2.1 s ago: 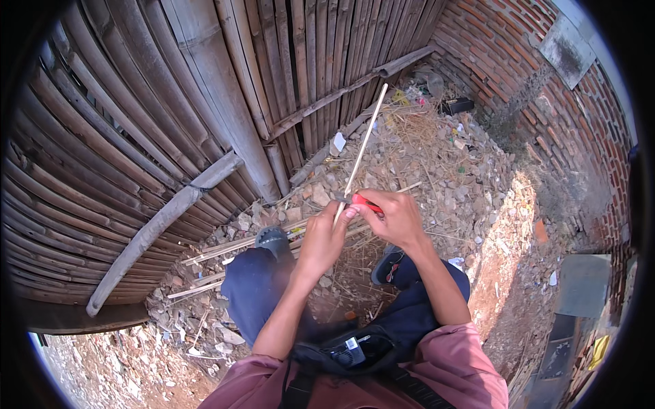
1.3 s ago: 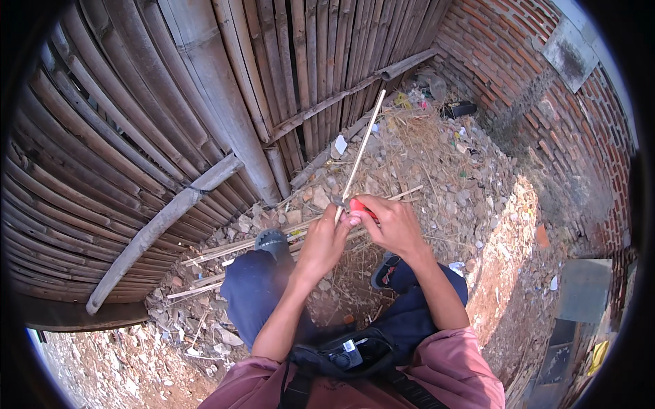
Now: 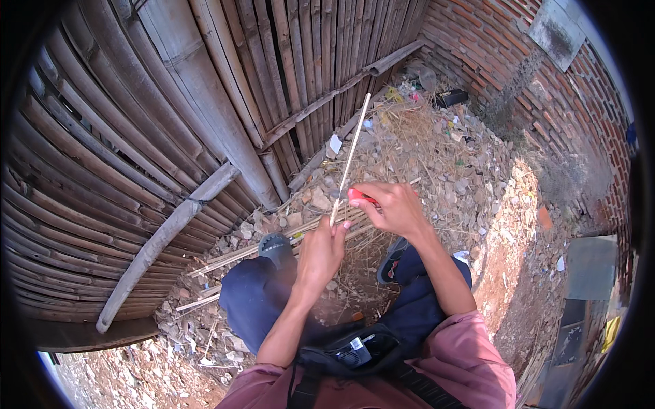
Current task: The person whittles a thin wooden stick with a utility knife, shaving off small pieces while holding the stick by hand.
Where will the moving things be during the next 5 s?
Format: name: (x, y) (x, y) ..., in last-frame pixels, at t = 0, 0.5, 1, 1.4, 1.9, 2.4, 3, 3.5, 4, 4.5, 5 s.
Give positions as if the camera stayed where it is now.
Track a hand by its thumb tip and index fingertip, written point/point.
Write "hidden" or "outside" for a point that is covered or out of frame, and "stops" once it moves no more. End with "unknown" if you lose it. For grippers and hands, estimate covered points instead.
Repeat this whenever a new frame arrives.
thin pale wooden stick: (334, 217) (329, 234) (323, 223) (322, 220) (330, 221) (330, 222) (328, 221) (328, 221) (327, 221) (326, 221) (321, 220)
red utility knife: (357, 195) (378, 151) (411, 176) (363, 195) (345, 222) (344, 221) (342, 217) (343, 216) (344, 215) (340, 213) (345, 203)
left hand: (346, 224)/(334, 231) (339, 240)/(325, 245) (325, 226)/(324, 241) (322, 222)/(333, 235) (349, 235)/(338, 235) (347, 232)/(337, 227) (343, 225)/(339, 228) (341, 223)/(336, 220) (340, 222)/(333, 221) (335, 217)/(333, 218) (333, 214)/(328, 222)
right hand: (355, 203)/(357, 190) (374, 155)/(377, 150) (409, 178)/(414, 179) (360, 201)/(363, 193) (347, 229)/(348, 219) (347, 228)/(348, 219) (345, 225)/(347, 216) (344, 222)/(346, 213) (344, 221)/(344, 213) (343, 220)/(346, 214) (343, 214)/(349, 206)

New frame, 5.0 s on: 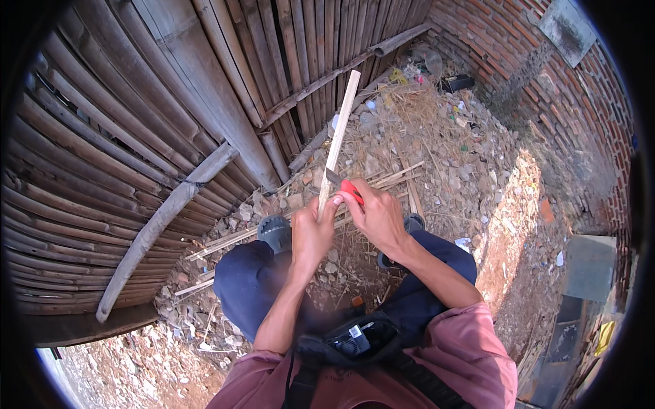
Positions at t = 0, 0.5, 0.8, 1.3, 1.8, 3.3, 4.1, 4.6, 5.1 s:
red utility knife: (348, 187) (346, 199) (346, 202) (346, 200) (344, 196) (356, 168) (375, 156) (347, 200) (343, 199)
left hand: (335, 198)/(329, 206) (353, 212)/(341, 213) (351, 213)/(337, 212) (344, 210)/(336, 211) (340, 204)/(331, 210) (338, 206)/(327, 219) (334, 207)/(334, 225) (346, 209)/(340, 213) (341, 206)/(335, 211)
right hand: (345, 198)/(351, 190) (350, 208)/(349, 195) (348, 211)/(346, 198) (350, 210)/(346, 198) (345, 203)/(343, 191) (353, 177)/(356, 166) (371, 160)/(371, 155) (350, 208)/(350, 200) (344, 205)/(346, 196)

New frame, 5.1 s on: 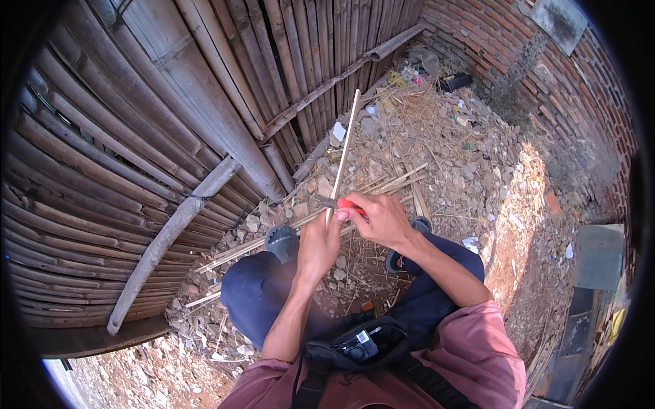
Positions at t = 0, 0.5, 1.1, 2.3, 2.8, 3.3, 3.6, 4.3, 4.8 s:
thin pale wooden stick: (330, 214) (327, 214) (335, 233) (332, 216) (332, 216) (328, 217) stops
red utility knife: (345, 204) (344, 199) (390, 125) (357, 196) (347, 211) (343, 208) (342, 208) (354, 195) (346, 208)
left hand: (343, 211)/(338, 217) (339, 209)/(335, 219) (348, 228)/(338, 242) (351, 223)/(338, 217) (346, 217)/(340, 215) (342, 214)/(334, 219) (339, 213)/(333, 220) (347, 221)/(336, 223) (352, 221)/(341, 220)
right hand: (346, 211)/(347, 202) (344, 205)/(345, 198) (386, 127)/(388, 127) (356, 205)/(360, 195) (349, 218)/(350, 208) (345, 216)/(348, 207) (344, 215)/(349, 208) (353, 206)/(355, 195) (349, 217)/(349, 205)

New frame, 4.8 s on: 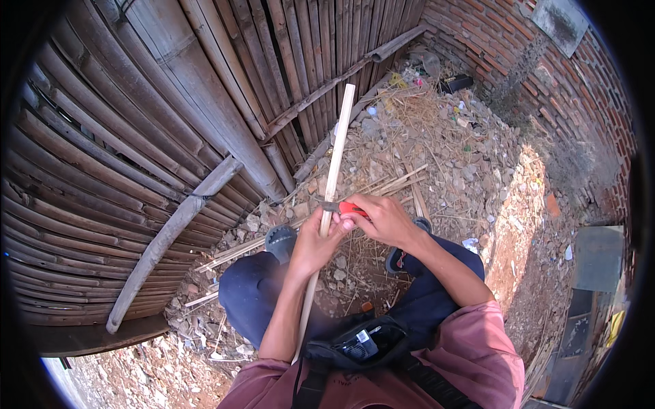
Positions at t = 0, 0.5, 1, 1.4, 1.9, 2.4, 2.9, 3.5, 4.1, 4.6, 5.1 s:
red utility knife: (347, 208) (364, 186) (350, 209) (347, 215) (346, 213) (343, 211) (341, 210) (347, 203) (346, 210) (344, 208) (345, 195)
left hand: (354, 221)/(342, 220) (335, 218)/(332, 214) (344, 223)/(327, 208) (350, 227)/(334, 209) (350, 224)/(337, 210) (346, 220)/(336, 210) (342, 218)/(337, 210) (347, 217)/(343, 212) (351, 221)/(338, 223) (346, 216)/(336, 219) (340, 209)/(336, 215)
right hand: (350, 217)/(350, 205) (359, 194)/(363, 186) (350, 217)/(351, 206) (347, 224)/(348, 213) (348, 222)/(349, 212) (345, 219)/(344, 208) (345, 219)/(344, 204) (346, 211)/(344, 196) (348, 219)/(343, 205) (347, 216)/(341, 201) (343, 204)/(344, 190)

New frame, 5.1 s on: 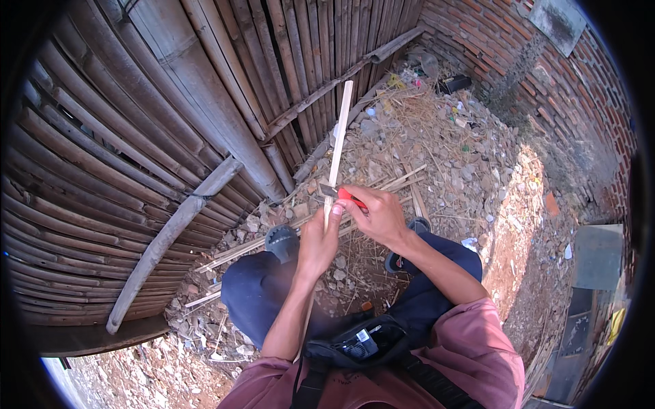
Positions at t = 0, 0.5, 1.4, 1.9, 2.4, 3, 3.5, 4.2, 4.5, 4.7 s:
red utility knife: (345, 194) (348, 206) (345, 198) (348, 204) (347, 201) (357, 187) (350, 203) (345, 202) (347, 194) (352, 184)
right hand: (343, 203)/(344, 189) (351, 213)/(346, 204) (345, 206)/(345, 193) (349, 212)/(347, 200) (346, 209)/(345, 198) (352, 195)/(353, 183) (350, 210)/(348, 200) (348, 209)/(345, 196) (346, 202)/(347, 190) (347, 191)/(352, 180)

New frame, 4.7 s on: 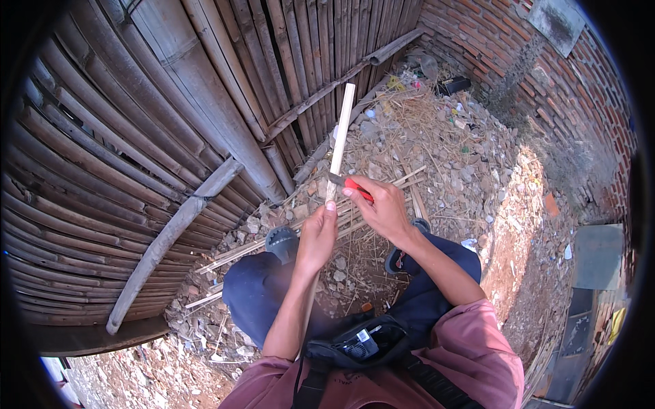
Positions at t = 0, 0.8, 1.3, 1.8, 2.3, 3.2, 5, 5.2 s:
red utility knife: (352, 185) (348, 201) (344, 201) (357, 183) (354, 200) (346, 206) stops
left hand: (334, 206)/(339, 219) (343, 211)/(339, 213) (337, 207)/(339, 215) (344, 211)/(337, 220) (333, 206)/(336, 228) (349, 215)/(336, 223) (341, 214)/(337, 229) (342, 213)/(338, 232)
right hand: (347, 192)/(352, 181) (348, 209)/(348, 198) (345, 208)/(345, 197) (350, 187)/(356, 179) (351, 211)/(355, 199) (351, 214)/(343, 201) (345, 217)/(344, 208) (344, 216)/(345, 208)

